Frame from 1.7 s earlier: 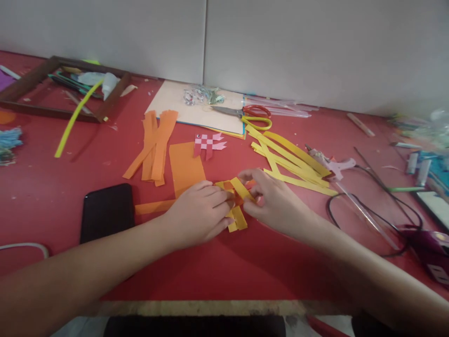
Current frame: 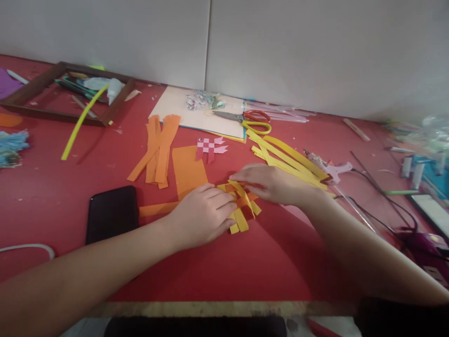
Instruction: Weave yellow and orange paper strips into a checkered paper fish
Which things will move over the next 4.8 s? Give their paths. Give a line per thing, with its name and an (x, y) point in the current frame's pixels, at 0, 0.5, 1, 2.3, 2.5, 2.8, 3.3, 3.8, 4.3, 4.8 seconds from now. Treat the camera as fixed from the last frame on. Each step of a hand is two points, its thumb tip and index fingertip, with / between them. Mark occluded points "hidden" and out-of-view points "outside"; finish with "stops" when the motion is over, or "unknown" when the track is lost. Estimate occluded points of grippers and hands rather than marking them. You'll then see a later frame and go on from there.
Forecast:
left hand: (235, 220)/(236, 208) (235, 221)/(237, 206) (239, 227)/(241, 204) (242, 233)/(240, 201) (242, 233)/(241, 201) (241, 234)/(242, 200) (225, 207)/(222, 204) (216, 200)/(212, 198) (220, 199)/(223, 194) (219, 199)/(229, 197)
right hand: (248, 183)/(231, 182) (253, 203)/(230, 183) (246, 203)/(231, 181) (233, 176)/(236, 152) (239, 179)/(228, 181) (243, 185)/(231, 182) (246, 191)/(238, 191) (247, 201)/(242, 202) (244, 196)/(239, 197) (245, 198)/(240, 197)

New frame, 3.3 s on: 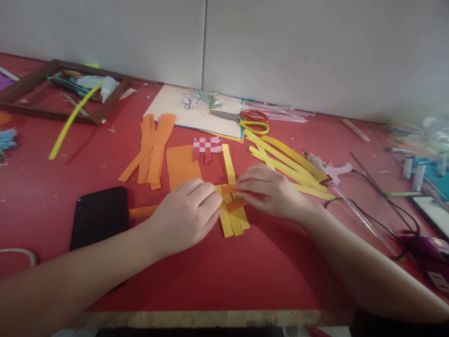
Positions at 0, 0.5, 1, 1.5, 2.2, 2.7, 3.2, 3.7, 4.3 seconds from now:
left hand: (219, 209)/(217, 206) (211, 201)/(207, 200) (214, 200)/(218, 195) (214, 201)/(224, 199) (218, 201)/(211, 193) (208, 192)/(207, 194) (226, 231)/(233, 207) (227, 241)/(225, 207) (227, 237)/(224, 206)
right hand: (242, 193)/(234, 192) (243, 203)/(237, 204) (240, 197)/(235, 198) (240, 200)/(236, 199) (243, 198)/(237, 194) (243, 194)/(237, 196) (248, 200)/(237, 201) stops

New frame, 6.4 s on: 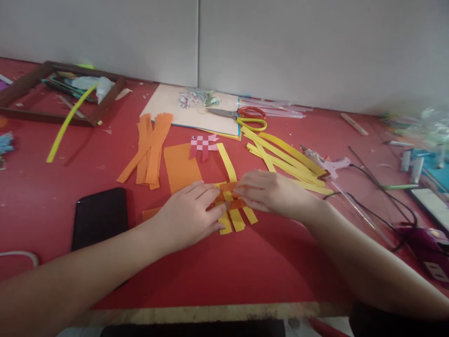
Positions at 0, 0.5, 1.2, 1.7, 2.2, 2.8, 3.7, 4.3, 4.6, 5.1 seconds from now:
right hand: (242, 197)/(236, 197) (244, 198)/(240, 200) (245, 198)/(247, 199) (249, 194)/(250, 198) (254, 193)/(256, 198) (259, 192)/(260, 197) (233, 178)/(231, 167) (229, 178)/(238, 180) (232, 178)/(236, 179) (242, 190)/(231, 192)

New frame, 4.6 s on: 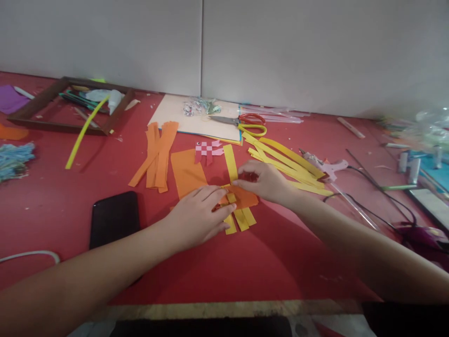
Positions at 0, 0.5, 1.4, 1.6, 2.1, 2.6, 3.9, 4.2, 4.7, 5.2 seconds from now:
left hand: (227, 222)/(232, 208) (227, 221)/(232, 208) (231, 212)/(232, 177) (226, 198)/(217, 176) (224, 199)/(220, 180) (227, 196)/(223, 176) (227, 188)/(218, 178) (229, 189)/(216, 180) (226, 188)/(220, 180) (224, 214)/(224, 189)
right hand: (236, 181)/(239, 182) (246, 192)/(235, 194) (238, 187)/(238, 184) (240, 189)/(236, 186) (239, 192)/(237, 189) (233, 193)/(231, 190) (231, 183)/(232, 178) (233, 186)/(232, 178) (233, 191)/(233, 185) (239, 182)/(234, 179)

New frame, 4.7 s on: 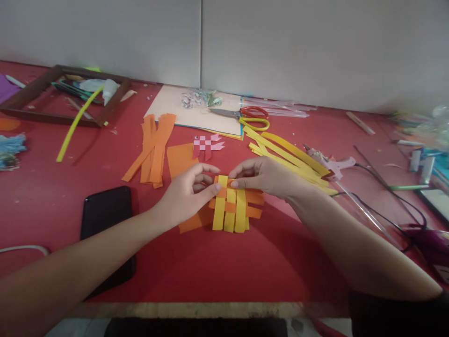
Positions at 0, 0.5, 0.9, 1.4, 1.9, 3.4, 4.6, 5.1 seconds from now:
left hand: (223, 184)/(217, 176) (221, 211)/(221, 186) (224, 221)/(229, 189) (221, 209)/(223, 195) (222, 211)/(222, 194) (229, 267)/(248, 212) (229, 265)/(247, 215) (234, 220)/(235, 186)
right hand: (230, 188)/(230, 182) (237, 179)/(233, 175) (235, 217)/(229, 197) (234, 211)/(226, 191) (234, 207)/(229, 197) (250, 204)/(252, 186) (258, 209)/(252, 213) (258, 209)/(253, 213)

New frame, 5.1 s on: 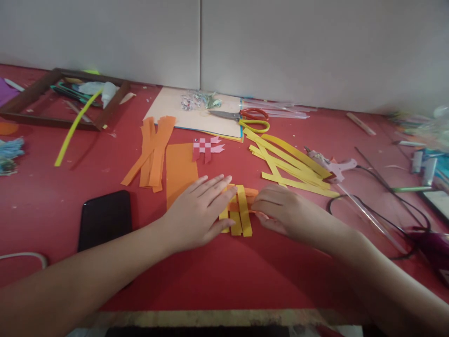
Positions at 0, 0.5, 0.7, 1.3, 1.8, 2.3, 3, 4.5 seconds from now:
left hand: (235, 225)/(236, 190) (232, 216)/(231, 188) (232, 216)/(230, 189) (227, 209)/(228, 191) (236, 230)/(240, 199) (238, 260)/(244, 204) (236, 262)/(244, 204) (235, 227)/(224, 203)
right hand: (258, 213)/(254, 217) (244, 213)/(237, 191) (241, 214)/(236, 194) (242, 203)/(234, 194) (253, 188)/(253, 189) (251, 194)/(254, 195) (255, 191)/(251, 191) (235, 198)/(232, 188)

